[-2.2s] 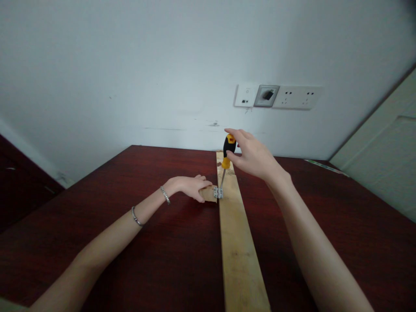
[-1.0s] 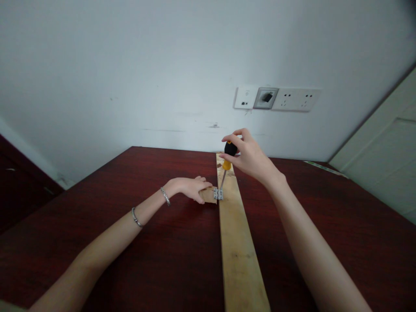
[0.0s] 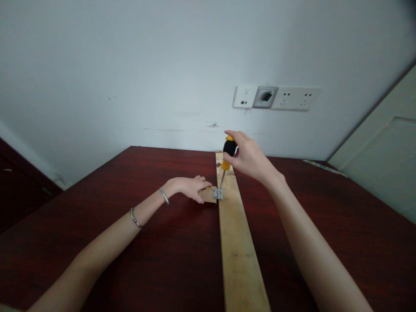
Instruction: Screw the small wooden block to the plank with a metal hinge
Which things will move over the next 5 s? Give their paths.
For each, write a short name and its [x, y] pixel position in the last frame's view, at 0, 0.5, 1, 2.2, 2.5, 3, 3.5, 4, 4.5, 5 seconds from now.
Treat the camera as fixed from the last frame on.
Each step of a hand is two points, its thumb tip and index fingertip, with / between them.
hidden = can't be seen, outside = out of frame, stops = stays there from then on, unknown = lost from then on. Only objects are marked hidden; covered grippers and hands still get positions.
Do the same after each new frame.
right hand: [226, 153]/[222, 132] [224, 156]/[223, 136] [225, 153]/[225, 140] [224, 154]/[221, 140] [221, 156]/[221, 138] [221, 155]/[220, 138] [227, 155]/[220, 137] [222, 155]/[219, 138] [223, 154]/[223, 140] [222, 155]/[223, 141]

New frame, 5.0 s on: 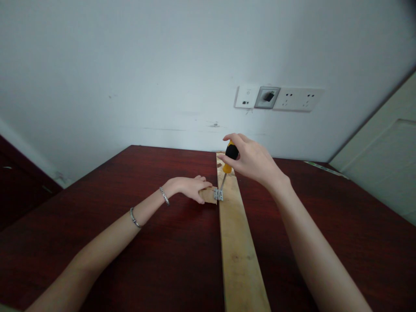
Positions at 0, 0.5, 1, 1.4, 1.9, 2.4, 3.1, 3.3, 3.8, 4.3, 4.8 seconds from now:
right hand: [223, 155]/[224, 142] [225, 155]/[224, 143] [228, 155]/[225, 135] stops

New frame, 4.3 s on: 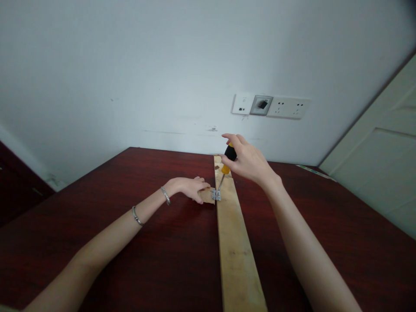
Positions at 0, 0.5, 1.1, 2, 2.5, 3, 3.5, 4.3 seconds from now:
yellow and black screwdriver: [228, 163] [227, 162] [226, 162] [234, 159] [238, 158] stops
right hand: [224, 155]/[223, 137] [222, 155]/[221, 138] [225, 156]/[221, 139] [231, 151]/[227, 133] [236, 150]/[232, 131] stops

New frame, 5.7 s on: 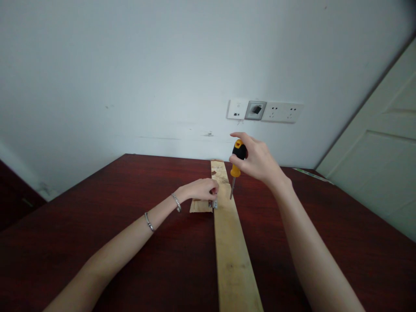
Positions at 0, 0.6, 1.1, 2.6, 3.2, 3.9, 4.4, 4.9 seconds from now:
yellow and black screwdriver: [237, 164] [238, 164] [238, 164] [231, 165] [228, 169] [228, 167] [227, 171] [224, 173]
left hand: [214, 197]/[214, 196] [181, 178]/[181, 177] [149, 187]/[150, 186] [197, 201]/[202, 183] [205, 217]/[210, 192] [204, 218]/[209, 197] [205, 217]/[207, 200] [206, 217]/[207, 201]
right hand: [234, 156]/[230, 136] [235, 155]/[231, 135] [234, 155]/[232, 134] [231, 157]/[228, 144] [225, 163]/[225, 146] [228, 161]/[230, 145] [226, 164]/[226, 149] [223, 167]/[222, 151]

